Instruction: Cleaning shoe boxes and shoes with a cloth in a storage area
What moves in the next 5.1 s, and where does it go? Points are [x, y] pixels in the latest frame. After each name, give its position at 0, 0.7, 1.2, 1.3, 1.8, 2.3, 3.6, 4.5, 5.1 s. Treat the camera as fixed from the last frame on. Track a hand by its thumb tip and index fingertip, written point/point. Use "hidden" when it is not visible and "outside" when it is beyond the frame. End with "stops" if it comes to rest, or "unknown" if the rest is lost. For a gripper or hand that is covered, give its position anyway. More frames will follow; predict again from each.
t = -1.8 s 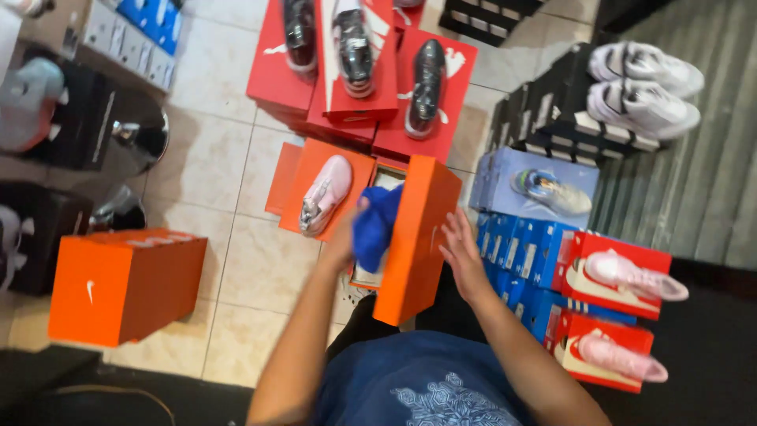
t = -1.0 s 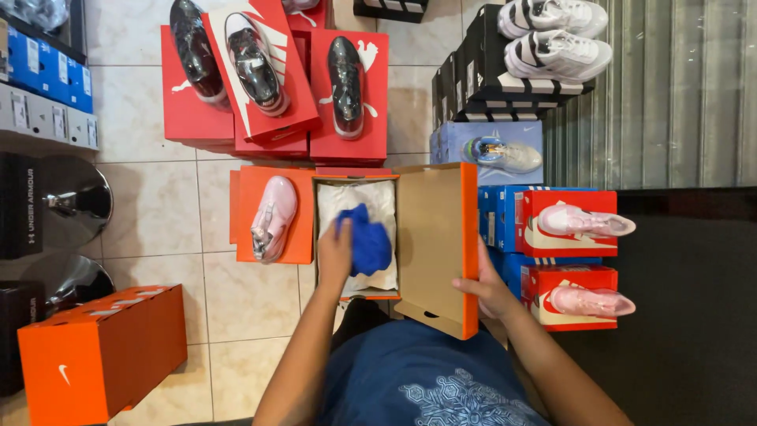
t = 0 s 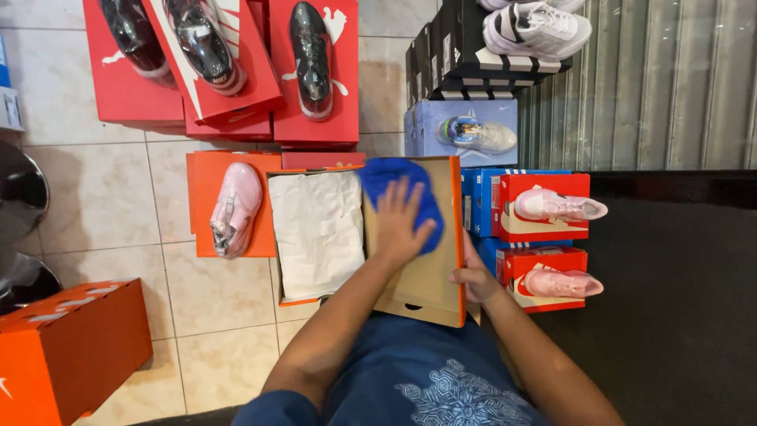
blue cloth: [402, 195] [427, 257] [418, 239] [391, 210] [420, 198] [395, 188] [358, 280] [272, 165] [331, 177]
orange Nike shoe box: [364, 239] [364, 241] [377, 230] [372, 232] [369, 236] [372, 233] [327, 227] [317, 241] [338, 228]
left hand: [434, 232]/[423, 193] [433, 307]/[447, 279] [433, 288]/[441, 253] [419, 247]/[415, 209] [450, 239]/[448, 198] [426, 211]/[413, 179] [335, 284]/[334, 279] [299, 176]/[291, 169] [308, 252]/[291, 253]
right hand: [448, 279]/[453, 218] [453, 273]/[451, 217] [464, 269]/[464, 214] [463, 270]/[463, 215] [460, 272]/[460, 218] [458, 274]/[461, 216] [332, 209]/[311, 156] [341, 199]/[316, 158] [317, 193]/[303, 163]

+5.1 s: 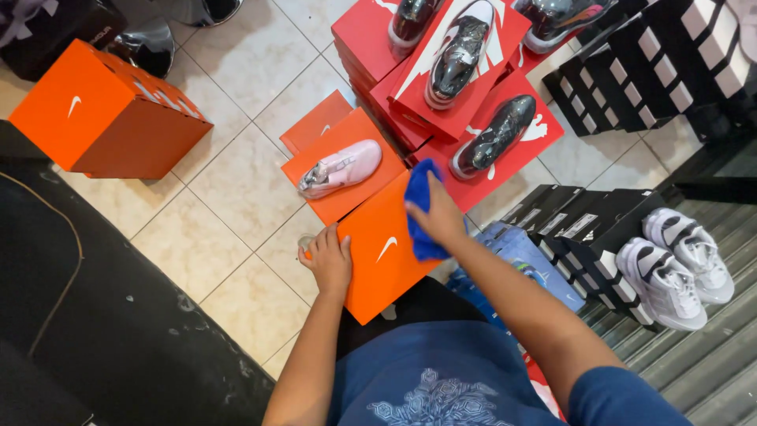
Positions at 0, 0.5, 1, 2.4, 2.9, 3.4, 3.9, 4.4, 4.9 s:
blue cloth: [423, 211] [466, 264] [426, 222] [241, 292] [134, 145] [81, 73] [74, 62] [72, 73] [63, 59]
orange Nike shoe box: [384, 246] [391, 246] [377, 235] [227, 264] [149, 182] [96, 147] [83, 154] [66, 159] [55, 151]
left hand: [347, 238]/[335, 225] [349, 238]/[337, 229] [331, 236]/[320, 228] [46, 314]/[80, 299] outside/[16, 196] outside outside/[2, 125] outside outside
right hand: [403, 210]/[416, 180] [447, 239]/[456, 239] [401, 238]/[408, 207] [207, 271]/[245, 235] [98, 129]/[137, 113] [53, 61]/[84, 54] [45, 44]/[81, 46] [51, 58]/[83, 57] [43, 47]/[61, 45]

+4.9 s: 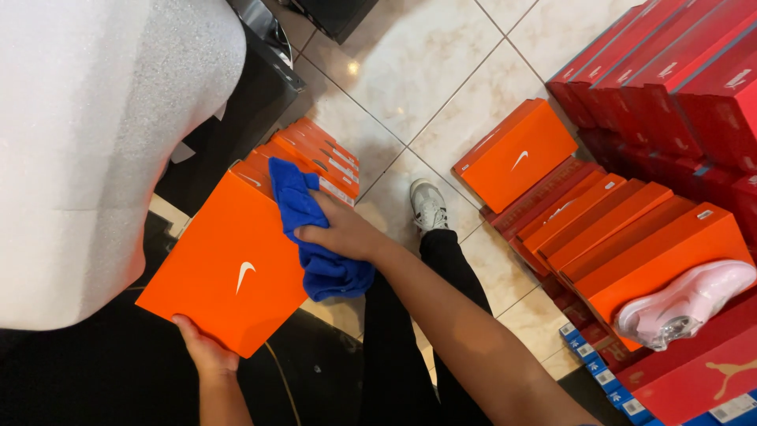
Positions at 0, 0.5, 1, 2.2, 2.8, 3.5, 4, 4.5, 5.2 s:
blue cloth: [317, 233] [319, 228] [443, 185] [523, 121] outside outside outside outside outside
orange Nike shoe box: [231, 266] [238, 256] [610, 403] stops
orange Nike shoe box: [518, 156] [518, 156] [518, 156] [476, 99] [632, 328] outside outside outside [740, 389]
left hand: [174, 319]/[194, 291] [172, 314]/[195, 282] [314, 293]/[290, 284] [453, 85]/[421, 100] [538, 260]/[497, 215] outside outside/[729, 332] outside [729, 343]/[703, 309]
right hand: [298, 232]/[293, 200] [301, 224]/[297, 194] [455, 170]/[447, 165] [517, 102]/[520, 106] outside/[747, 379] outside outside [732, 387]/outside outside

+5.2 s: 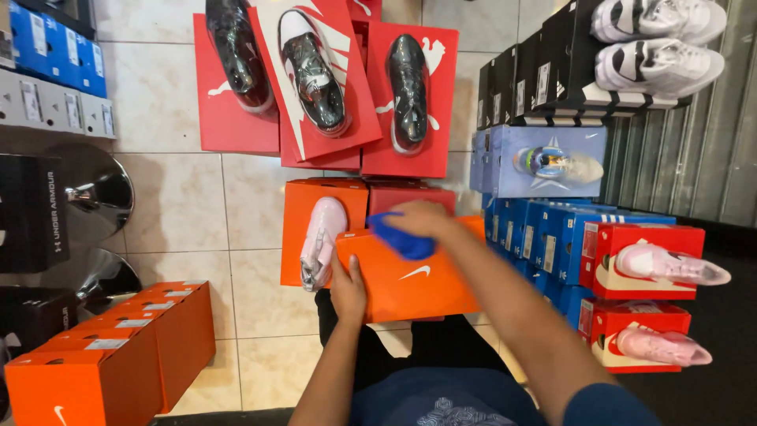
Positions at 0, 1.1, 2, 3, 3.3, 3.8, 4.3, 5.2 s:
blue cloth: [402, 235] [402, 282] [407, 278] [449, 308] [449, 309] [394, 312] [351, 357] [345, 278]
orange Nike shoe box: [412, 272] [413, 274] [413, 270] [423, 273] [422, 277] [422, 275] [431, 277] [422, 272]
left hand: [352, 256]/[336, 244] [352, 253]/[338, 233] [358, 250]/[338, 235] [434, 243]/[416, 229] [434, 248]/[413, 234] [431, 244]/[412, 232] [442, 246]/[424, 228] [335, 260]/[336, 260]
right hand: [382, 219]/[387, 221] [394, 310]/[384, 279] [391, 304]/[393, 269] [467, 307]/[456, 304] [460, 307]/[459, 306] [419, 308]/[412, 311] [364, 337]/[354, 330] [444, 275]/[491, 230]

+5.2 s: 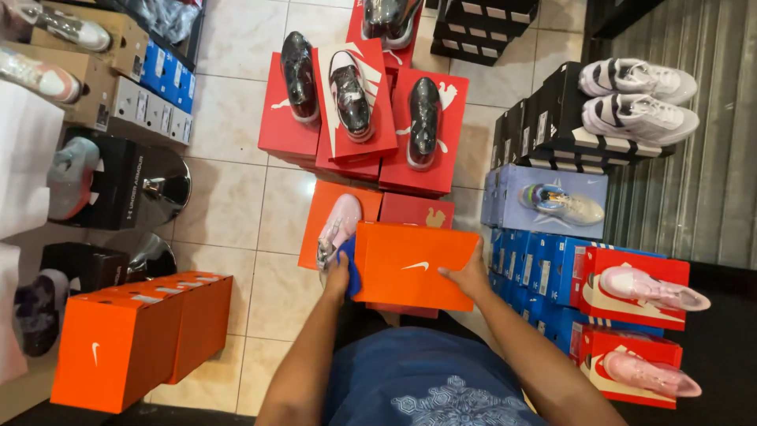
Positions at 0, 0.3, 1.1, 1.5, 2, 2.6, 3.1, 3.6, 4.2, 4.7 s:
blue cloth: [349, 266] [354, 235] [415, 257] [476, 246] [463, 204] [454, 240] [445, 255] [366, 303] [406, 316] [370, 331]
orange Nike shoe box: [416, 266] [417, 268] [411, 267] [413, 266] [413, 268] [406, 274] [422, 278] [403, 318] stops
left hand: [342, 246]/[344, 251] [351, 224]/[350, 229] [360, 253]/[351, 239] [363, 254]/[357, 241] [360, 254]/[353, 240] [357, 251]/[354, 239] [350, 265]/[340, 248] [335, 355]/[315, 349] [335, 356]/[317, 348] [340, 353]/[312, 349]
right hand: [434, 266]/[481, 234] [434, 267]/[481, 234] [407, 289]/[404, 261] [467, 249]/[469, 251] [450, 217]/[449, 213] [444, 240]/[448, 235] [445, 272]/[433, 249] [375, 337]/[361, 310] [415, 327]/[406, 298] [379, 355]/[366, 332]

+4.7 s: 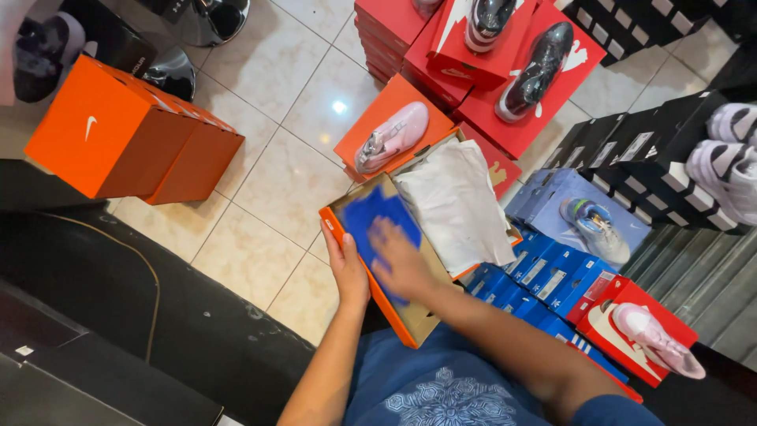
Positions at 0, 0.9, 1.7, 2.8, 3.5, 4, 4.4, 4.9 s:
blue cloth: [381, 234] [382, 234] [538, 266] [500, 300] [226, 157] [127, 93] [108, 78] [116, 82]
orange Nike shoe box: [418, 234] [423, 242] [466, 229] [442, 229] [143, 172] [78, 141] [63, 131] [66, 126]
left hand: [348, 236]/[320, 221] [350, 237]/[324, 218] [421, 199]/[395, 174] [377, 211]/[369, 190] [99, 219]/[101, 217] [72, 202]/[76, 203] [60, 195]/[69, 195] [56, 188]/[64, 190]
right hand: [379, 259]/[376, 233] [376, 257]/[375, 230] [541, 272]/[536, 250] [496, 265]/[504, 253] [180, 149]/[191, 122] [94, 92]/[93, 72] [87, 72]/[83, 61] [96, 76]/[91, 63]

